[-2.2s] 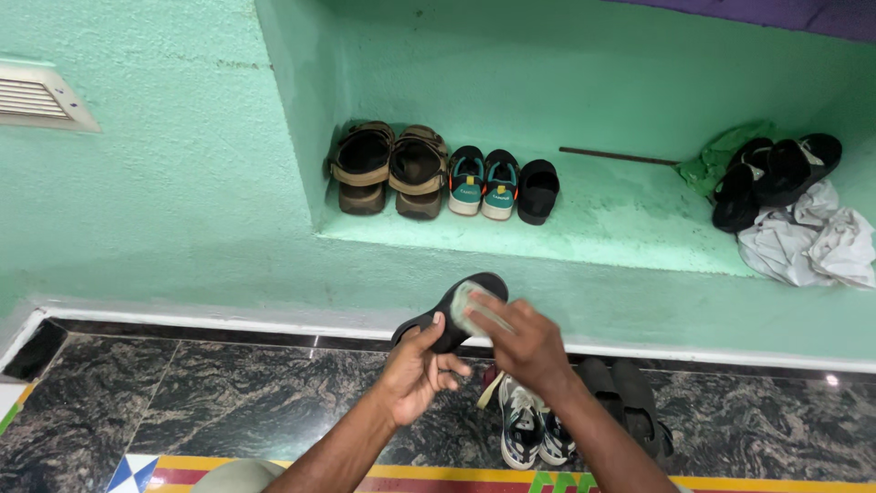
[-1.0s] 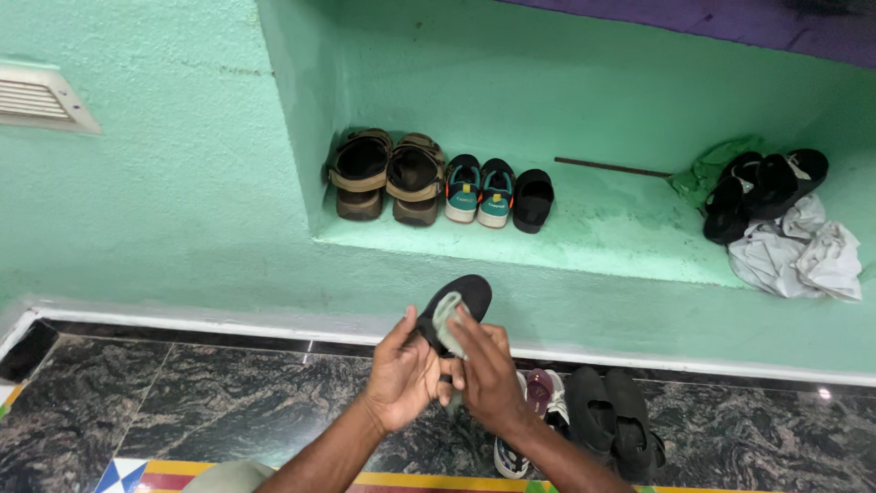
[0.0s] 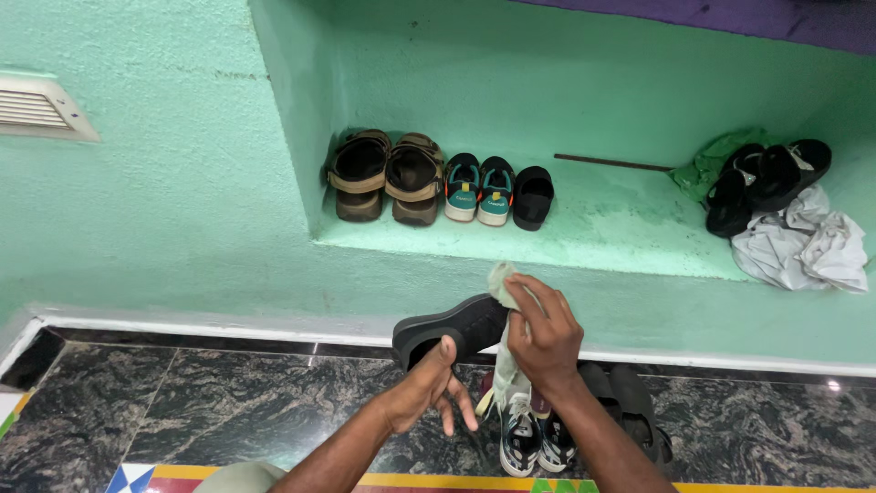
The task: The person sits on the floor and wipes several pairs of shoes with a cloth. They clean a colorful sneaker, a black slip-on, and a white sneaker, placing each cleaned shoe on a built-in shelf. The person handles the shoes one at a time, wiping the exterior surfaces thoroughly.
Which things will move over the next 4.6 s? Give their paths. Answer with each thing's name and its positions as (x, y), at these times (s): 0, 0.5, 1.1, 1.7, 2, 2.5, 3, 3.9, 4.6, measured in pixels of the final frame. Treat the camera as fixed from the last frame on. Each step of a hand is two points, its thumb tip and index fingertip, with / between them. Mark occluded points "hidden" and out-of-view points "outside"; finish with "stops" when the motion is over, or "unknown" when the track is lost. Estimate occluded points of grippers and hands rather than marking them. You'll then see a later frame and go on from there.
black slip-on shoe: (450, 333) (449, 326) (442, 306) (488, 318) (514, 307) (470, 344) (418, 286) (436, 287) (474, 321)
pale green cloth: (506, 308) (511, 305) (498, 372) (515, 404) (537, 394) (522, 410) (500, 348) (534, 355) (466, 438)
left hand: (445, 339)/(461, 329) (430, 339)/(467, 326) (368, 306)/(444, 301) (448, 342)/(478, 329) outside/(508, 441) (428, 321)/(466, 349) (391, 286)/(421, 288) (400, 279)/(433, 288) (444, 313)/(453, 304)
right hand: (525, 309)/(511, 284) (526, 306)/(504, 280) (499, 346)/(486, 328) (511, 318)/(504, 322) (546, 308)/(534, 312) (504, 327)/(487, 325) (498, 337)/(503, 307) (524, 338)/(528, 315) (462, 403)/(457, 370)

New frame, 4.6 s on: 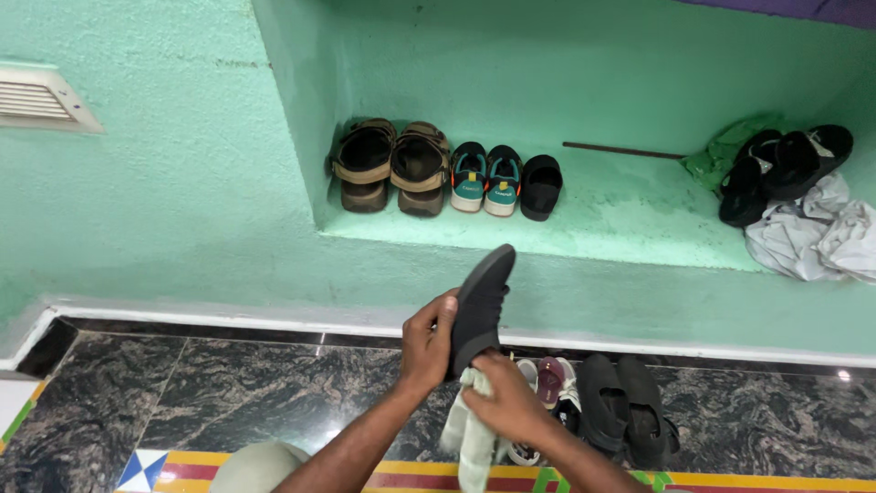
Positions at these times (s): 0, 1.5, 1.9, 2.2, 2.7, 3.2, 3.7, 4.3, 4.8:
black slip-on shoe: (479, 310) (427, 278) (455, 288) (483, 300) (464, 292) (473, 300) (387, 253) (452, 291) (455, 292)
pale green cloth: (471, 425) (512, 363) (458, 370) (481, 359) (482, 336) (493, 400) (539, 334) (488, 302) (424, 269)
left hand: (449, 301)/(458, 292) (393, 280)/(430, 282) (425, 295)/(447, 322) (452, 315)/(469, 341) (441, 304)/(450, 308) (445, 303)/(448, 269) (357, 262)/(394, 259) (422, 297)/(456, 299) (426, 291)/(451, 294)
right hand: (467, 390)/(462, 358) (534, 309)/(517, 323) (458, 389)/(466, 352) (445, 423)/(468, 386) (459, 374)/(474, 332) (484, 387)/(472, 350) (540, 370)/(532, 341) (485, 354)/(500, 278) (488, 356)/(484, 355)

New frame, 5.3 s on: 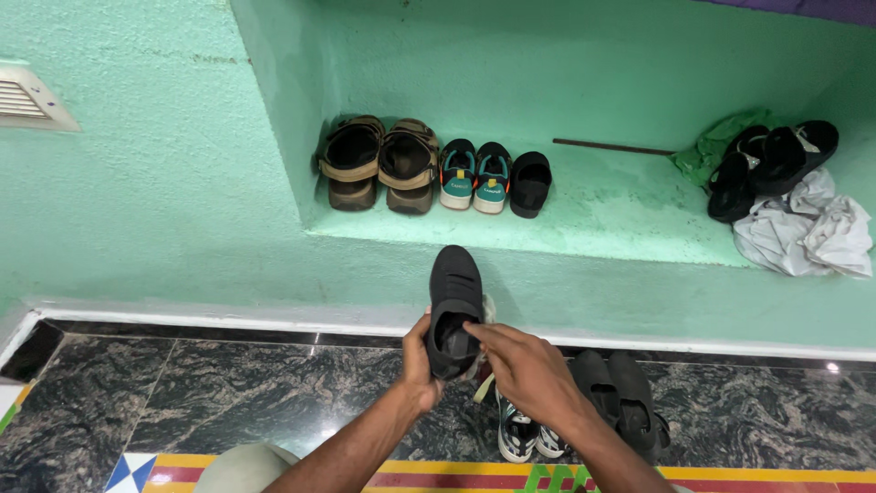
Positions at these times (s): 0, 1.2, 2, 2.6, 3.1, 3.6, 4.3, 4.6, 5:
black slip-on shoe: (456, 310) (528, 273) (573, 177) (565, 174) (570, 180) stops
pale green cloth: (487, 318) (470, 273) (481, 267) (481, 274) (501, 315) (526, 357) (527, 350) (523, 355) (534, 374)
left hand: (427, 311)/(461, 319) (501, 289)/(503, 298) (512, 299)/(504, 275) (508, 312)/(505, 286) (499, 356)/(501, 348) (510, 392)/(515, 389) (515, 367)/(510, 314) (517, 367)/(514, 351) (517, 357)/(507, 349)
right hand: (487, 351)/(466, 322) (522, 322)/(540, 306) (542, 211)/(596, 173) (536, 210)/(589, 171) (527, 334)/(535, 298) (552, 366)/(551, 362) (556, 356)/(536, 340) (557, 337)/(554, 343) (544, 349)/(542, 355)

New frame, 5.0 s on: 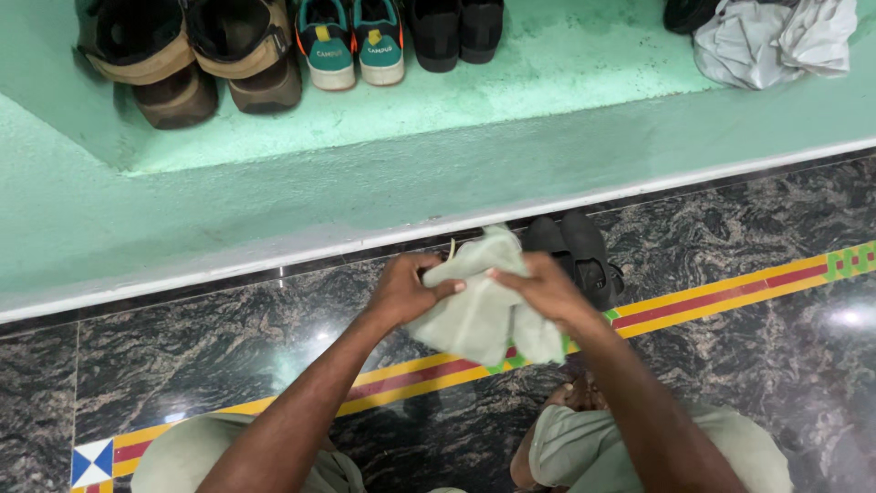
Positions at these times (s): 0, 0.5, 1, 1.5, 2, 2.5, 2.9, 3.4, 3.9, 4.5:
pale green cloth: (482, 304) (557, 296) (562, 313) (554, 327) (555, 360) (554, 352) (532, 339) (522, 338) (510, 318) (502, 294)
white sneaker with blue accents: (480, 315) (480, 315) (476, 292) (491, 288) (512, 271) (491, 311) (477, 312) (468, 286) (443, 285) (456, 318)
left hand: (459, 290)/(446, 280) (467, 320)/(458, 315) (482, 317)/(464, 319) (465, 308)/(464, 315) (491, 316)/(471, 304) (495, 357)/(483, 327) (459, 336)/(449, 344) (418, 274)/(405, 260) (474, 327)/(411, 254) (479, 334)/(459, 286)
right hand: (489, 273)/(489, 276) (570, 278)/(574, 281) (566, 302)/(570, 296) (544, 301)/(552, 305) (529, 315)/(514, 300) (507, 355)/(507, 311) (491, 348)/(489, 314) (489, 326)/(493, 298) (469, 345)/(483, 303) (531, 327)/(513, 256)

